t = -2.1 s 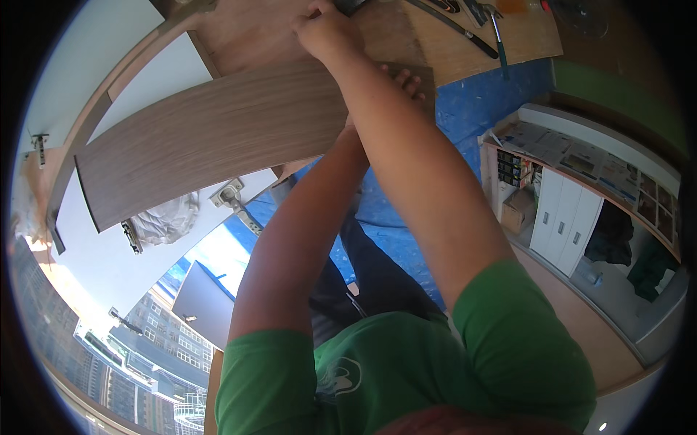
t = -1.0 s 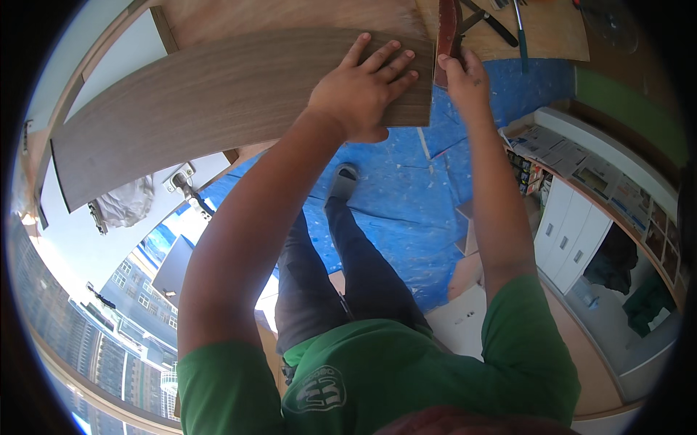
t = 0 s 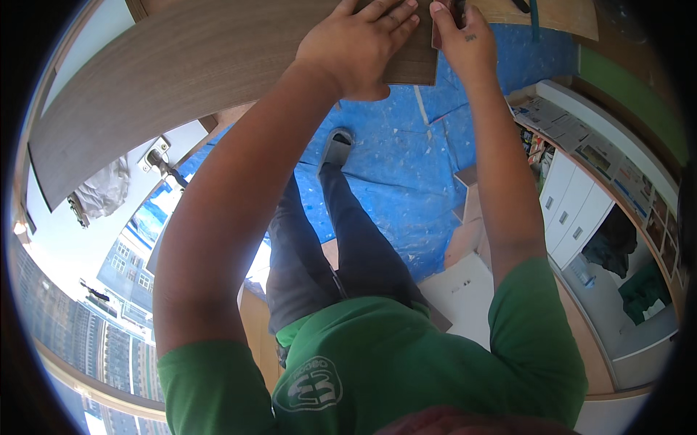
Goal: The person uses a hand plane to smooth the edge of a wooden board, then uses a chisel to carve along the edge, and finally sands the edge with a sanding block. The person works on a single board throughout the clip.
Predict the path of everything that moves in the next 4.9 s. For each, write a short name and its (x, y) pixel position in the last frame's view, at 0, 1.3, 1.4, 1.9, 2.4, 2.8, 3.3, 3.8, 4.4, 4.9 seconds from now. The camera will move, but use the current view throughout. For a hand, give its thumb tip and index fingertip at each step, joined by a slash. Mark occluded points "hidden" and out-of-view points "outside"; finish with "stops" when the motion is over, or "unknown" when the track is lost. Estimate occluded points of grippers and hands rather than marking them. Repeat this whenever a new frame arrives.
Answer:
wooden hand plane: (446, 9) (451, 13) (446, 8) (443, 30) (464, 99) (459, 19) (442, 31) (462, 89) (447, 26) (454, 104)
right hand: (438, 5)/(452, 7) (440, 19)/(453, 25) (437, 7)/(451, 12) (427, 44)/(445, 48) (450, 115)/(455, 110) (450, 30)/(455, 32) (427, 44)/(444, 46) (451, 103)/(457, 98) (434, 16)/(449, 15) (442, 121)/(450, 113)

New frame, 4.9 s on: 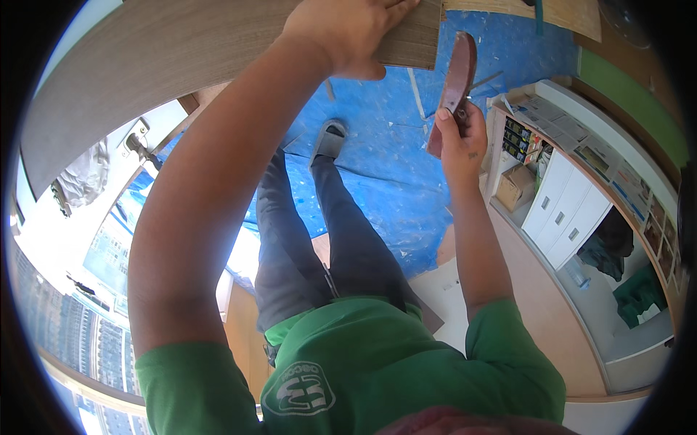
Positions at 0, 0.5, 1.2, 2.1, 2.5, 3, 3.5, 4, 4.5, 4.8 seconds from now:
wooden hand plane: (454, 91) (446, 141) (441, 142) (386, 126) (372, 125) (431, 145) (455, 51) (434, 35) (438, 52) (441, 51)
long grey-brown wood-grain board: (185, 46) (225, 25) (221, 14) (224, 20) (224, 20) (224, 20) (217, 18) (198, 24) (195, 28) (199, 31)
left hand: (379, 64)/outside (385, 74)/(428, 64) (418, 14)/outside (402, 142)/(383, 120) (384, 155)/(374, 118) (431, 178)/(468, 178) outside outside outside outside
right hand: (441, 108)/(449, 101) (440, 156)/(432, 149) (440, 156)/(428, 155) (429, 152)/(418, 141) (431, 126)/(431, 122) (500, 204)/(426, 189) (433, 83)/(454, 69) (415, 61)/(431, 56) (422, 80)/(433, 79) (426, 81)/(437, 81)

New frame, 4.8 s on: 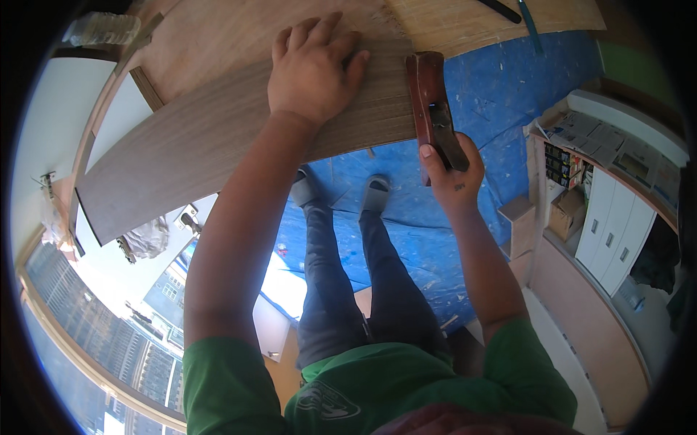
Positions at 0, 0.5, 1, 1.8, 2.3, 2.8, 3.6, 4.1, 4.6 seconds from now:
wooden hand plane: (433, 113) (431, 73) (429, 78) (424, 58) (417, 21) (456, 94) (427, 93) (421, 62) (477, 55)
right hand: (423, 147)/(436, 143) (419, 100)/(432, 99) (420, 107)/(430, 107) (411, 85)/(426, 85) (403, 45)/(418, 46) (451, 120)/(455, 117) (421, 121)/(430, 116) (415, 86)/(421, 84) (476, 71)/(476, 70)

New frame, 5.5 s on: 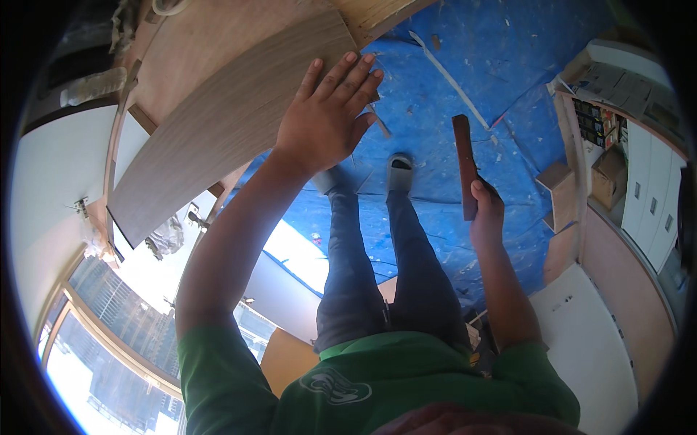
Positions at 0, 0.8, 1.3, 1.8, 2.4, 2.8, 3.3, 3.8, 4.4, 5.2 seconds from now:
wooden hand plane: (467, 166) (385, 197) (429, 142) (416, 170) (407, 138) (396, 56) (381, 32) (383, 55) (448, 127) (433, 190)
long grey-brown wood-grain board: (234, 114) (217, 131) (217, 131) (217, 131) (217, 131) (213, 138) (213, 146) (218, 137) (224, 128) (210, 131)
left hand: (372, 110)/(379, 70) (347, 180)/(330, 150) (333, 167)/(328, 135) (434, 193)/(452, 176) (416, 154)/(414, 129) (332, 109)/(305, 57) (325, 108)/(293, 54) unknown
right hand: (476, 182)/(467, 187) (427, 185)/(399, 222) (449, 169)/(442, 170) (479, 170)/(454, 193) (439, 188)/(445, 155) (384, 82)/(408, 75) (356, 53)/(389, 42) (371, 84)/(399, 79) (454, 147)/(454, 144) (461, 191)/(429, 198)

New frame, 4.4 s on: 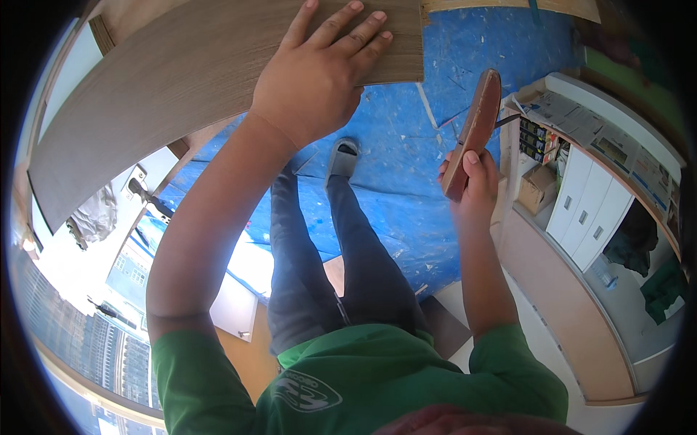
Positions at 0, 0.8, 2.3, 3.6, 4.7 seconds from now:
wooden hand plane: (475, 133) (439, 186) (263, 238) outside hidden
long grey-brown wood-grain board: (207, 67) (184, 68) (179, 78) (175, 91) (207, 82)
long metal file with black handle: hidden hidden hidden outside (493, 37)
left hand: (368, 79)/(386, 36) outside (284, 249)/(256, 215) (285, 5)/outside (385, 36)/outside
right hand: (469, 150)/(459, 146) (454, 190)/(419, 192) (380, 219)/(382, 193) outside (501, 68)/(489, 65)

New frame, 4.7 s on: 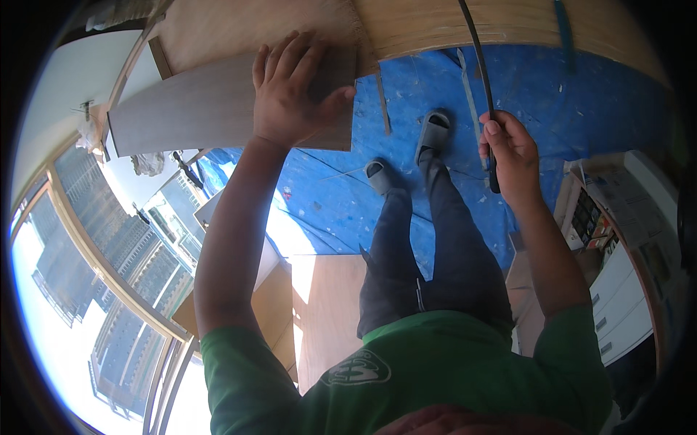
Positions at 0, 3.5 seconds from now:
long grey-brown wood-grain board: (221, 105) (241, 104)
long metal file with black handle: (486, 82) (376, 141)
left hand: (340, 83)/(317, 39) (253, 49)/(225, 39)
right hand: (484, 122)/(478, 116) (397, 169)/(401, 164)

